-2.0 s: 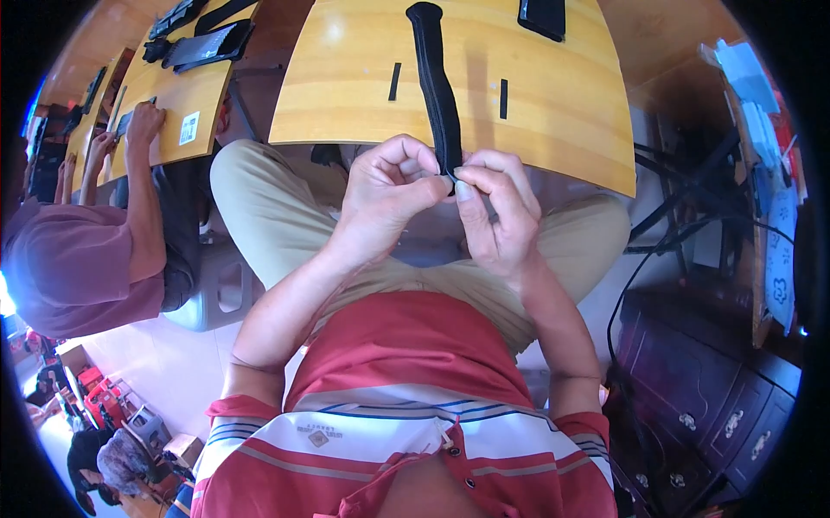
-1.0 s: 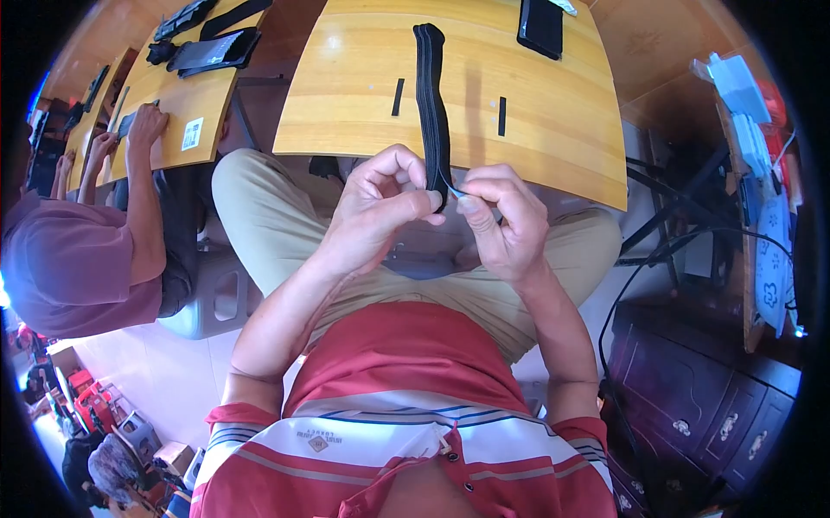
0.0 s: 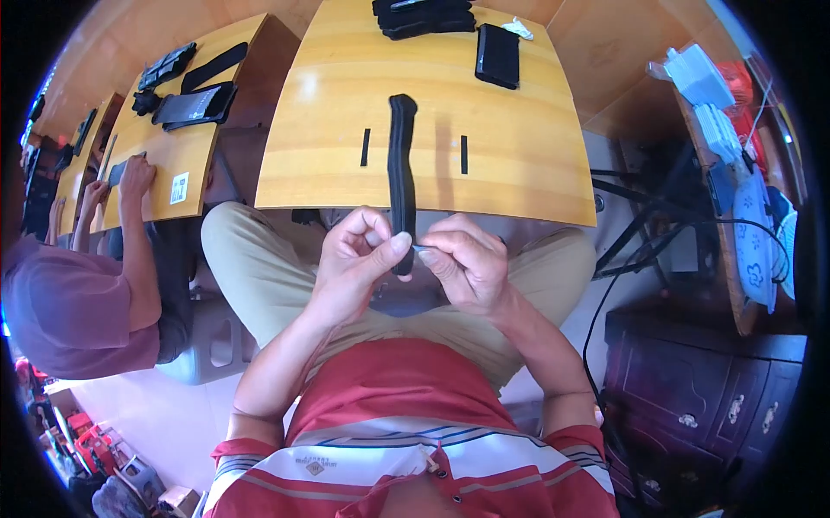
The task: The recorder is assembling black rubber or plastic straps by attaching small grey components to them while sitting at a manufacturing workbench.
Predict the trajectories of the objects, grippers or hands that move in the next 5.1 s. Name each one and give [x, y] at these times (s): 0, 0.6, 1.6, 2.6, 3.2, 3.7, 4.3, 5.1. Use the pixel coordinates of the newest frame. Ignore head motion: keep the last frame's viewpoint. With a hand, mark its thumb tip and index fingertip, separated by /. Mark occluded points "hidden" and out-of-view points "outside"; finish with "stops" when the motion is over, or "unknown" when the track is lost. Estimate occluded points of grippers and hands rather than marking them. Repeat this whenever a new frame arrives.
bundle of black straps: [401, 179] [393, 256] [374, 229] [299, 196] [295, 188] [267, 169] [289, 145] [301, 152]
single black strap: [411, 188] [621, 62] [524, 66] [316, 48] [307, 55] [301, 69] stops
left hand: [402, 236]/[389, 241] [376, 343]/[359, 332] [363, 318]/[347, 307] [309, 267]/[295, 263] [305, 250]/[293, 247] [283, 216]/[277, 219] [322, 221]/[313, 210] [347, 221]/[337, 206]
right hand: [422, 251]/[426, 242] [665, 94]/[660, 92] [592, 81]/[590, 73] [320, 70]/[323, 68] [307, 91]/[312, 85] [294, 164]/[293, 143] [344, 223]/[334, 191] [371, 219]/[357, 208]

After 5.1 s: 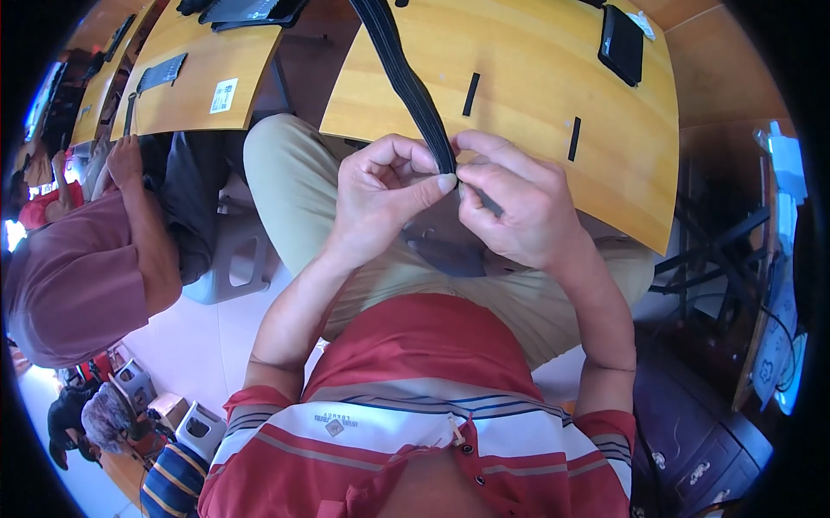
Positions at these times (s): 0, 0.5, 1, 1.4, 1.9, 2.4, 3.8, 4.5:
bundle of black straps: [405, 84] [404, 85] [445, 118] [430, 124] [419, 104] [490, 178] [362, 138] [448, 198]
single black strap: hidden hidden hidden [444, 143] [433, 114] [527, 166] [355, 126] [577, 35]
left hand: [445, 184]/[436, 163] [445, 178]/[436, 159] [448, 233]/[441, 210] [439, 225]/[428, 203] [447, 198]/[436, 188] [432, 273]/[419, 260] [390, 247]/[375, 224] [382, 305]/[362, 278]
right hand: [473, 189]/[463, 174] [475, 184]/[471, 168] [483, 227]/[482, 220] [472, 208]/[479, 196] [469, 200]/[472, 184] [586, 122]/[589, 122] [427, 208]/[422, 184] outside

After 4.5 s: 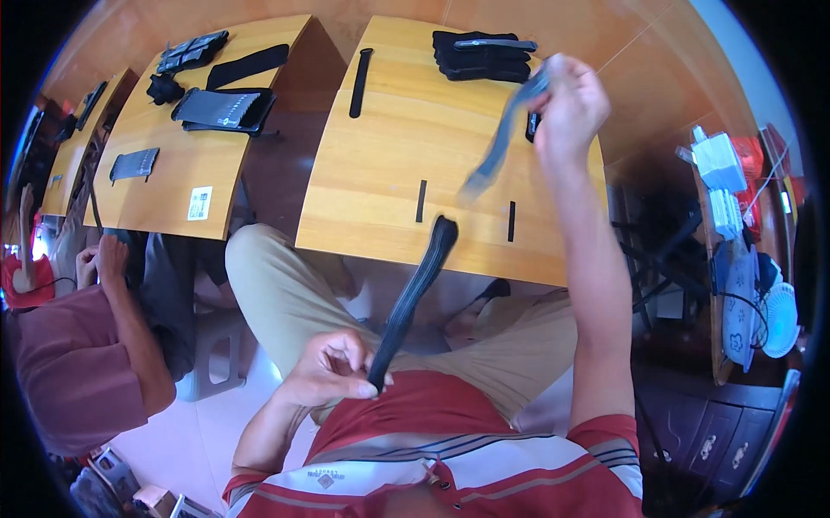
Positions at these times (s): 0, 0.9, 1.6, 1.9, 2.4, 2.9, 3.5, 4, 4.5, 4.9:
bundle of black straps: [411, 298] [336, 272] [343, 272] [343, 271] [342, 269] [339, 263] [367, 228] [409, 246] stops
single black strap: [502, 136] [395, 30] [378, 61] [378, 65] [376, 73] [375, 72] [378, 89] hidden hidden hidden
left hand: [372, 392]/[352, 373] [342, 350]/[329, 333] [350, 348]/[334, 334] [351, 347]/[335, 334] [352, 347]/[334, 334] [351, 342]/[335, 328] [392, 313]/[378, 303] [425, 332]/[418, 321] [433, 334]/[427, 325] [437, 330]/[429, 322]
right hand: [558, 59]/[554, 59] [429, 12]/[428, 16] [395, 78]/[400, 80] [383, 96]/[389, 95] [379, 110]/[383, 104] [377, 111]/[389, 108] [403, 311]/[405, 287] [442, 334]/[443, 310] [455, 338]/[451, 322] [454, 332]/[449, 318]

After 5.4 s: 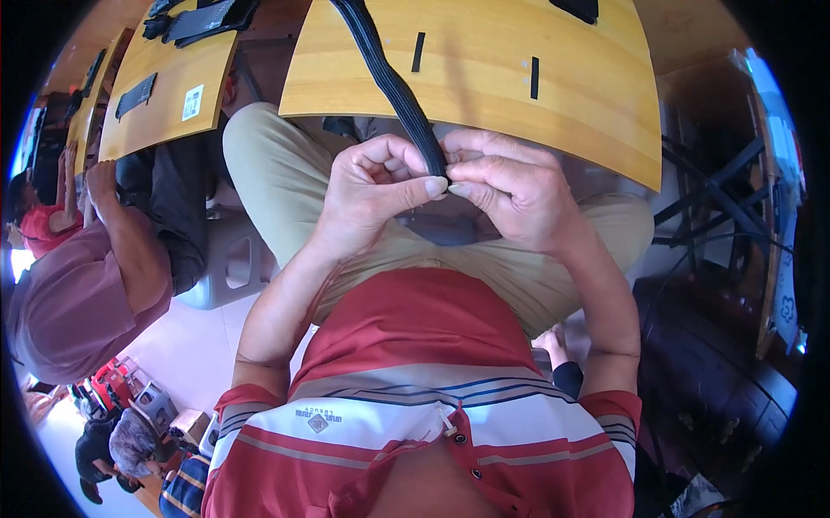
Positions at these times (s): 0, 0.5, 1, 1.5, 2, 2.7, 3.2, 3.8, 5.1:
bundle of black straps: [392, 85] [405, 91] [399, 96] [402, 91] [385, 93] [375, 86] [413, 93] [447, 94] [459, 103]
left hand: [436, 185]/[427, 170] [425, 190]/[423, 173] [430, 196]/[426, 182] [433, 196]/[427, 182] [434, 198]/[427, 187] [436, 183]/[428, 167] [437, 200]/[429, 184] [439, 213]/[431, 194] [443, 202]/[429, 186]
right hand: [459, 185]/[456, 170] [457, 197]/[457, 179] [460, 189]/[457, 178] [461, 197]/[458, 185] [458, 198]/[453, 186] [464, 188]/[458, 176] [463, 195]/[467, 193] [463, 211]/[470, 208] [459, 205]/[459, 190]

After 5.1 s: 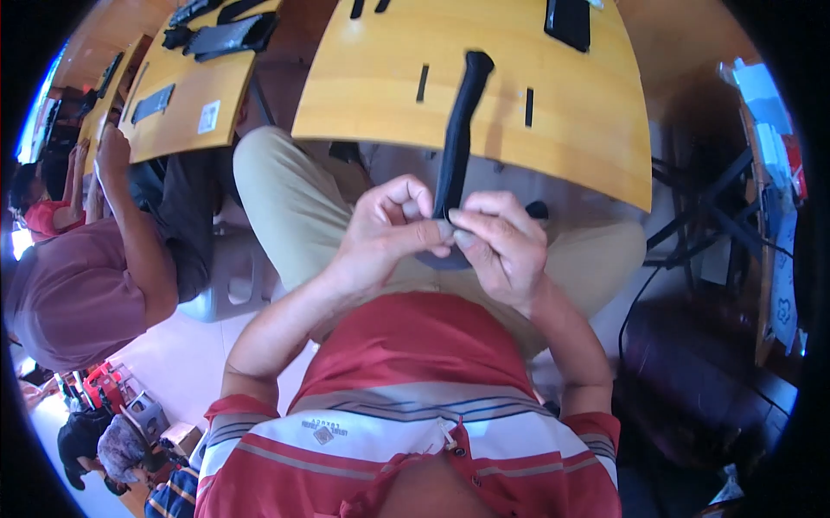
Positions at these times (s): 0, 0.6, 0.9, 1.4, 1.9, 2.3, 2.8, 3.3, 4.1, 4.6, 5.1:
bundle of black straps: [459, 136] [413, 226] [369, 200] [352, 174] [359, 168] [358, 166] [360, 164] [360, 132] [433, 89] [431, 110] [435, 119]
single black strap: [464, 142] [684, 19] outside outside outside outside outside outside outside outside hidden
left hand: [443, 227]/[431, 213] [373, 286]/[383, 275] [349, 270]/[355, 259] [336, 243]/[344, 232] [340, 234]/[346, 223] [340, 231]/[346, 221] [341, 229]/[347, 218] [347, 208]/[353, 184] [441, 191]/[440, 166] [456, 212]/[448, 195] [458, 214]/[451, 196]
right hand: [458, 231]/[458, 217] [742, 73]/[735, 70] outside outside [434, 11]/[437, 8] [425, 19]/[430, 16] [422, 27]/[425, 17] [424, 59]/[430, 44] [458, 193]/[460, 157] [463, 232]/[473, 198] [478, 226]/[477, 208]

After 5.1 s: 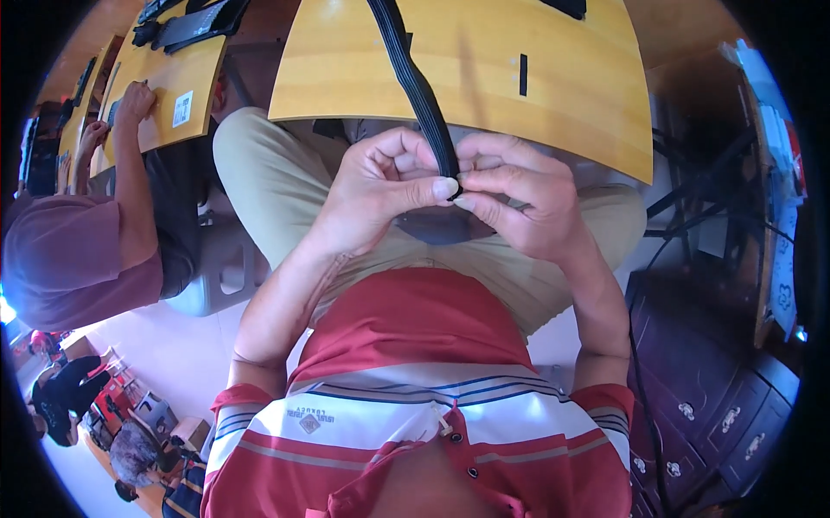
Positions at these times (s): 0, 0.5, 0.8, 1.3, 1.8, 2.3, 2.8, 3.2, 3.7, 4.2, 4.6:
bundle of black straps: [415, 85] [418, 86] [416, 88] [414, 84] [427, 92] [431, 92] [392, 77] [417, 75] [480, 98] [490, 113] [469, 94]
left hand: [445, 188]/[437, 168] [448, 186]/[439, 167] [448, 186]/[439, 167] [449, 182]/[440, 168] [454, 193]/[443, 183] [456, 198]/[445, 188] [455, 170]/[446, 160] [465, 176]/[459, 164] [462, 204]/[457, 184] [458, 213]/[458, 191] [462, 192]/[456, 171]
right hand: [469, 199]/[466, 180] [467, 197]/[467, 183] [470, 194]/[468, 180] [463, 196]/[465, 173] [471, 205]/[471, 188] [476, 207]/[476, 194] [473, 184]/[475, 163] [481, 186]/[488, 176] [478, 208]/[484, 201] [478, 217]/[486, 210] [466, 218]/[479, 194]

